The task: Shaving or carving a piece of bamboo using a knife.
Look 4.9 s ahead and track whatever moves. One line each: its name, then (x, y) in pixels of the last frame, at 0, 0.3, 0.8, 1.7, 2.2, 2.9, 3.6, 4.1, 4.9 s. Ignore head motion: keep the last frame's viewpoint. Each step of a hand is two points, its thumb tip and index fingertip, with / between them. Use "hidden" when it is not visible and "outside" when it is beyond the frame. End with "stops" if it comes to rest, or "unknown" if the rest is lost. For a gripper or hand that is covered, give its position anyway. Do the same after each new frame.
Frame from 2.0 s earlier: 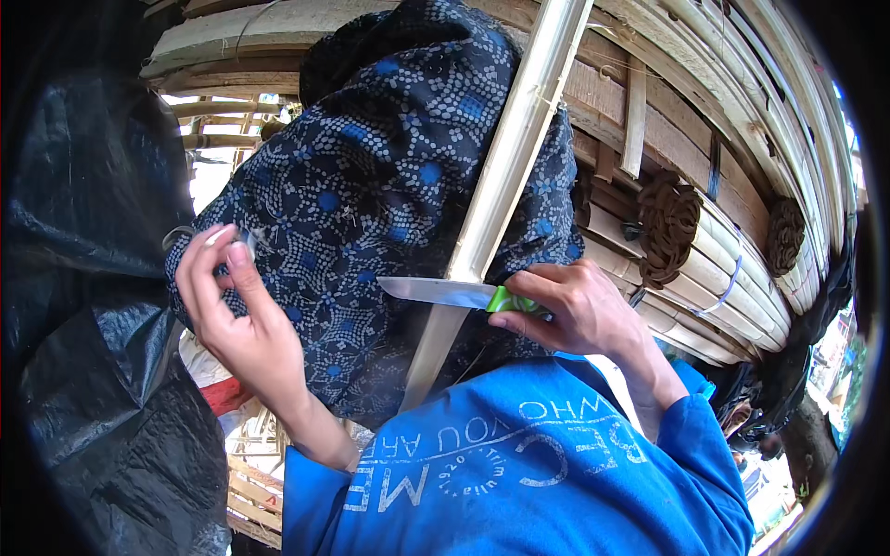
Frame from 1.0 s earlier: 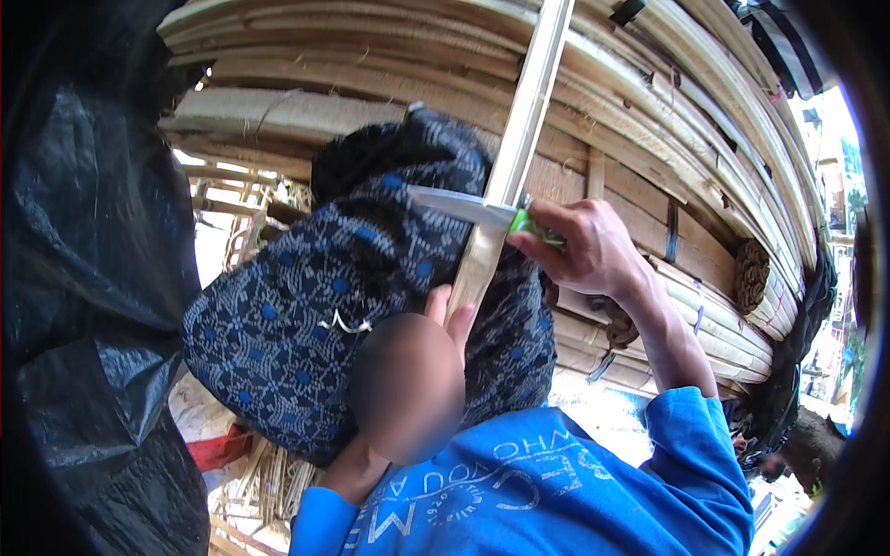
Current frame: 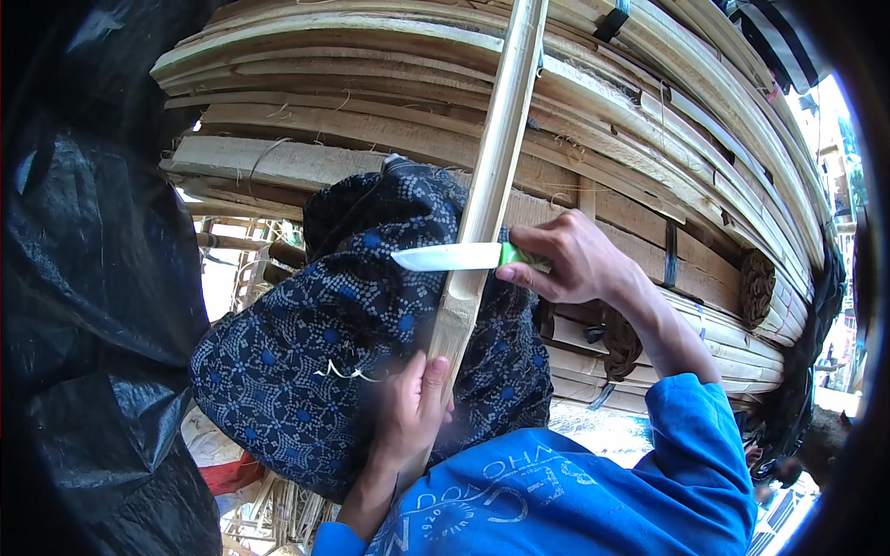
knife with green handle: (483, 256) (490, 240) (495, 241) (504, 198) (509, 177) (510, 196) (511, 216) (498, 225) (480, 267)
long split bamboo strip: (491, 188) (483, 175) (486, 187) (468, 207) (459, 211) (469, 211) (460, 210) (465, 206) (461, 216)
left hand: (443, 357)/(444, 379) (445, 339)/(445, 363) (441, 320)/(423, 306) (455, 236)/(449, 224) (447, 234)/(441, 225) (461, 354)/(445, 366) (453, 318)/(451, 334) (452, 345)/(394, 312) (451, 353)/(436, 360)
right hand: (500, 276)/(530, 263) (509, 256)/(533, 249) (513, 259)/(525, 252) (519, 213)/(524, 224) (533, 194)/(523, 212) (547, 202)/(539, 244) (530, 232)/(519, 232) (516, 224)/(516, 229) (500, 255)/(516, 279)

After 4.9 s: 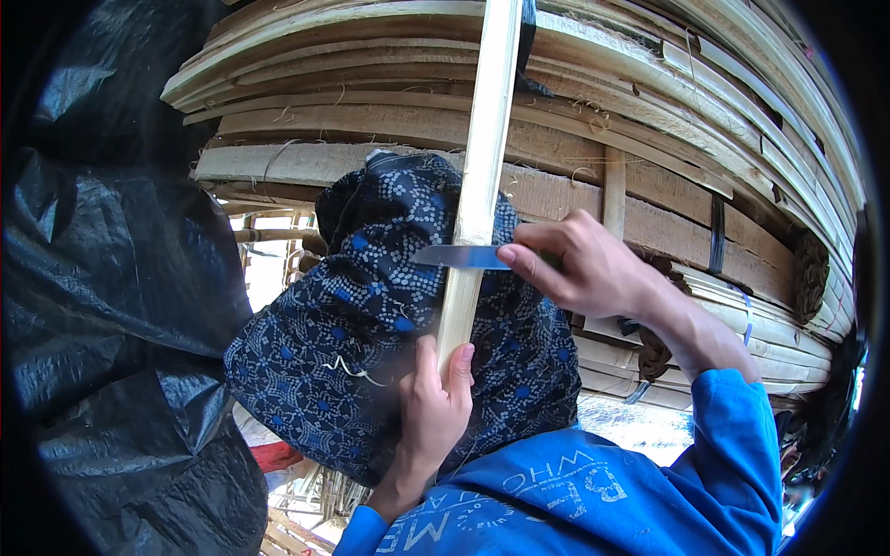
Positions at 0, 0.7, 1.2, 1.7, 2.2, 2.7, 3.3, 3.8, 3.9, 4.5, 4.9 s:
knife with green handle: (487, 257) (487, 227) (495, 222) (502, 205) (522, 154) (555, 114) (541, 116) (539, 117) (540, 112) (532, 78) (530, 114)
long split bamboo strip: (478, 197) (483, 195) (483, 193) (485, 187) (485, 184) (474, 190) (488, 193) (495, 180) (501, 177) (522, 160) (518, 166)
left hand: (465, 346)/(453, 352) (467, 346)/(453, 353) (471, 345)/(457, 354) (446, 339)/(458, 352) (481, 335)/(455, 320) (468, 332)/(444, 330) (461, 416)/(426, 390) (467, 396)/(445, 393) (469, 394)/(448, 394) (478, 389)/(454, 392) (478, 385)/(455, 390)
right hand: (506, 244)/(531, 268) (510, 225)/(532, 249) (513, 223)/(528, 245) (517, 206)/(545, 228) (544, 185)/(541, 171) (575, 147)/(563, 151) (565, 137)/(559, 144) (554, 136)/(557, 140) (554, 131)/(559, 139) (548, 72)/(562, 106) (550, 122)/(552, 155)

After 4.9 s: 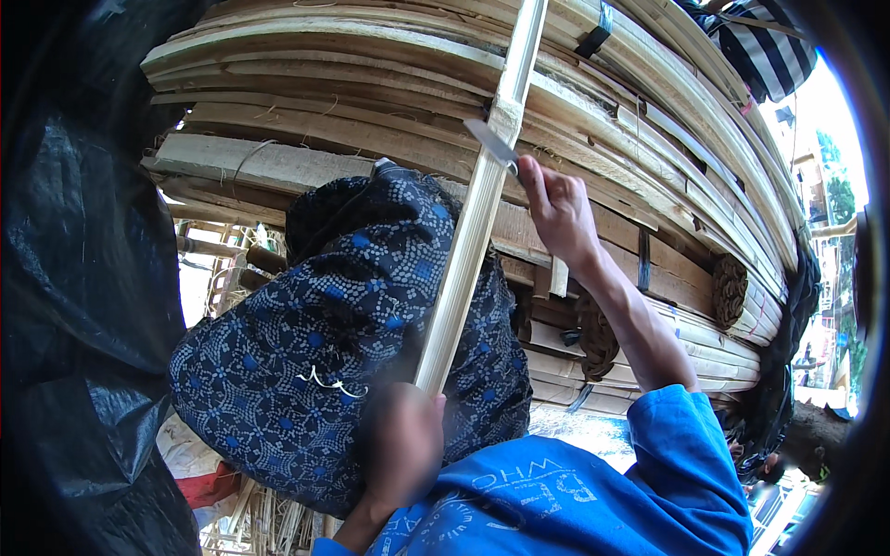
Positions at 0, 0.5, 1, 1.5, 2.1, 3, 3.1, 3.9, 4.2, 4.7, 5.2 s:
knife with green handle: (503, 153) (502, 138) (506, 135) (512, 137) (515, 145) (473, 317) (484, 290) (500, 177) (508, 181) (505, 186) (507, 197)
long split bamboo strip: (481, 197) (482, 203) (491, 212) (493, 210) (496, 209) (489, 213) (486, 214) (492, 232) (496, 233) (492, 234) (499, 209)
left hand: (441, 397)/(415, 405) (442, 396)/(418, 401) (445, 397)/(418, 405) (446, 399)/(421, 407) (446, 401)/(421, 406) (445, 395)/(419, 404) (444, 396)/(419, 405) (448, 398)/(420, 406) (450, 398)/(422, 407) (437, 402)/(391, 378) (502, 244)/(503, 172)
right hand: (523, 161)/(515, 189) (522, 145)/(516, 179) (522, 141)/(519, 176) (526, 145)/(521, 180) (529, 147)/(534, 170) (499, 308)/(496, 326) (508, 289)/(504, 310) (517, 185)/(515, 211) (522, 192)/(515, 219) (532, 183)/(526, 209) (515, 191)/(518, 206)

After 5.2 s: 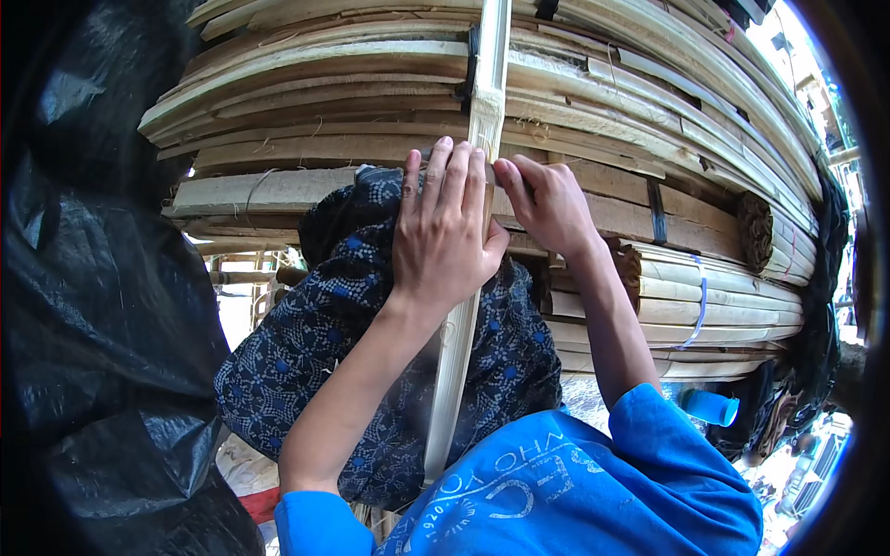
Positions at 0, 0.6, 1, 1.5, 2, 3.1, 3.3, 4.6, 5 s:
knife with green handle: (492, 175) (484, 185) (478, 181) (457, 117) (486, 168) (463, 221) (465, 216) (470, 219) (462, 222)
long split bamboo strip: (484, 188) (474, 212) (475, 207) (451, 181) (434, 179) (456, 163) (453, 164) (466, 157) (462, 150)
left hand: (495, 221)/(478, 152) (480, 225)/(469, 175) (479, 379)/(439, 336) (453, 383)/(427, 378) (410, 399)/(402, 408) (398, 333)/(396, 334) (400, 334)/(402, 344) (411, 332)/(407, 335) (409, 335)/(410, 344)
right hand: (497, 167)/(506, 181) (494, 177)/(505, 188) (495, 180)/(498, 192) (473, 130)/(479, 137) (482, 178)/(479, 170) (483, 220)/(483, 214) (484, 208)/(484, 200) (482, 210)/(486, 198) (488, 232)/(489, 226)

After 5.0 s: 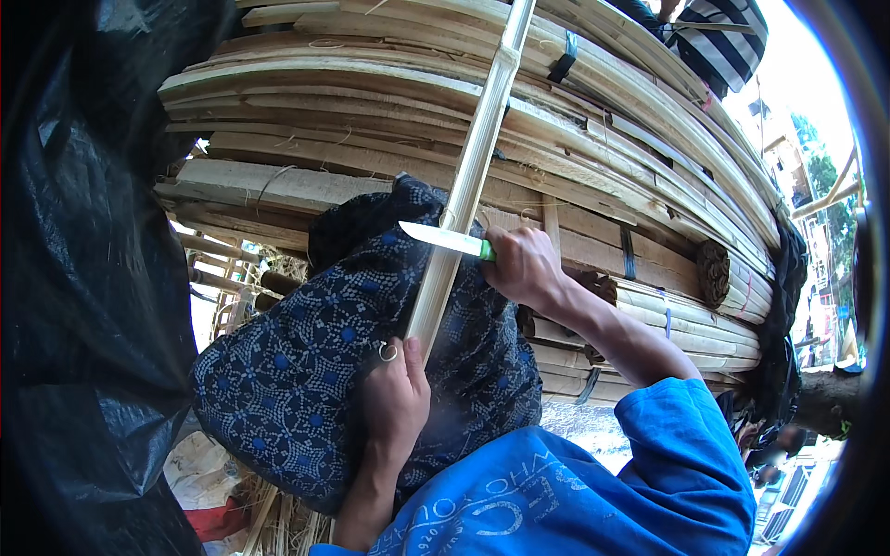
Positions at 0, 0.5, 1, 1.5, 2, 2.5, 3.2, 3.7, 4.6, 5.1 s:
knife with green handle: (467, 245) (484, 177) (484, 283) (484, 283) (551, 197) (498, 283) (518, 288) (516, 286) (508, 290) (502, 284)
long split bamboo strip: (469, 183) (459, 204) (493, 210) (489, 218) (504, 218) (465, 220) (457, 235) stops
curly bamboo shaving: (388, 352) (388, 352) (388, 352) (388, 352) (388, 352) (360, 283) hidden hidden hidden hidden
left hand: (411, 342)/(405, 354) (412, 350)/(403, 354) (423, 361)/(418, 378) (426, 358)/(418, 375) (432, 366)/(428, 383) (388, 324)/(377, 319) (286, 322)/(268, 304) (265, 334)/(260, 324) (380, 333)/(382, 271) (327, 235)/(320, 211)
right hand: (490, 256)/(490, 251) (527, 183)/(531, 192) (497, 286)/(509, 288) (501, 264)/(507, 266) (554, 219)/(560, 232) (502, 301)/(511, 303) (508, 297)/(522, 308) (508, 296)/(522, 306) (506, 303)/(520, 311) (502, 301)/(514, 304)

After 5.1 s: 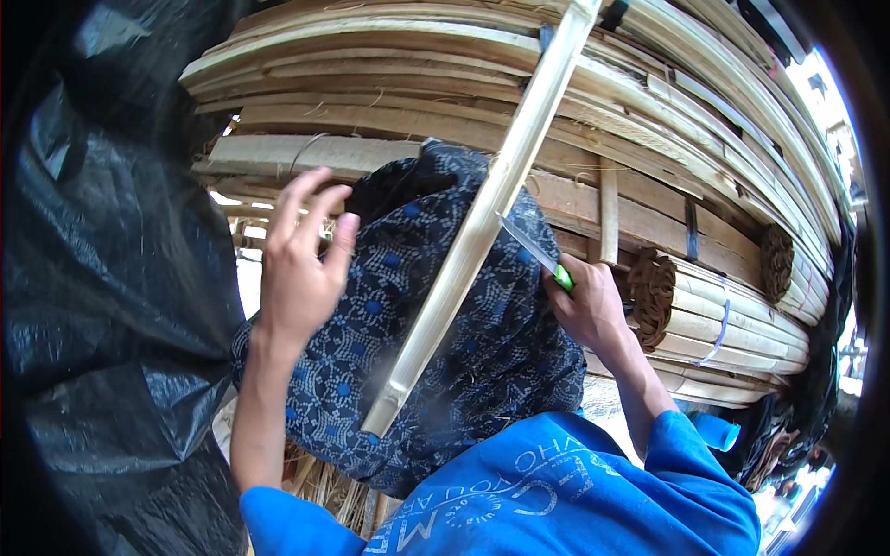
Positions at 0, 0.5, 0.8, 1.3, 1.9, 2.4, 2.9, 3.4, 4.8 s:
knife with green handle: (545, 259) (535, 274) (529, 269) (531, 279) (534, 276) (536, 274) (542, 259) (547, 262) (543, 239)
long split bamboo strip: (498, 197) (498, 197) (498, 197) (498, 197) (498, 197) (498, 197) (498, 197) (498, 197) (509, 134)
thin curved bamboo sliver: (306, 146) (306, 146) (305, 147) (303, 148) (300, 149) (303, 149) (229, 202) (253, 217) hidden
left hand: (343, 218)/(336, 191) (427, 126)/(422, 126) (374, 129)/(367, 114) (315, 112)/(315, 115) (301, 168)/(291, 144) (285, 167)/(284, 164) (214, 232)/(213, 230) (233, 243)/(233, 230) (429, 334)/(404, 304)
right hand: (544, 278)/(558, 282) (535, 291)/(551, 292) (532, 290)/(545, 292) (534, 299)/(548, 301) unknown

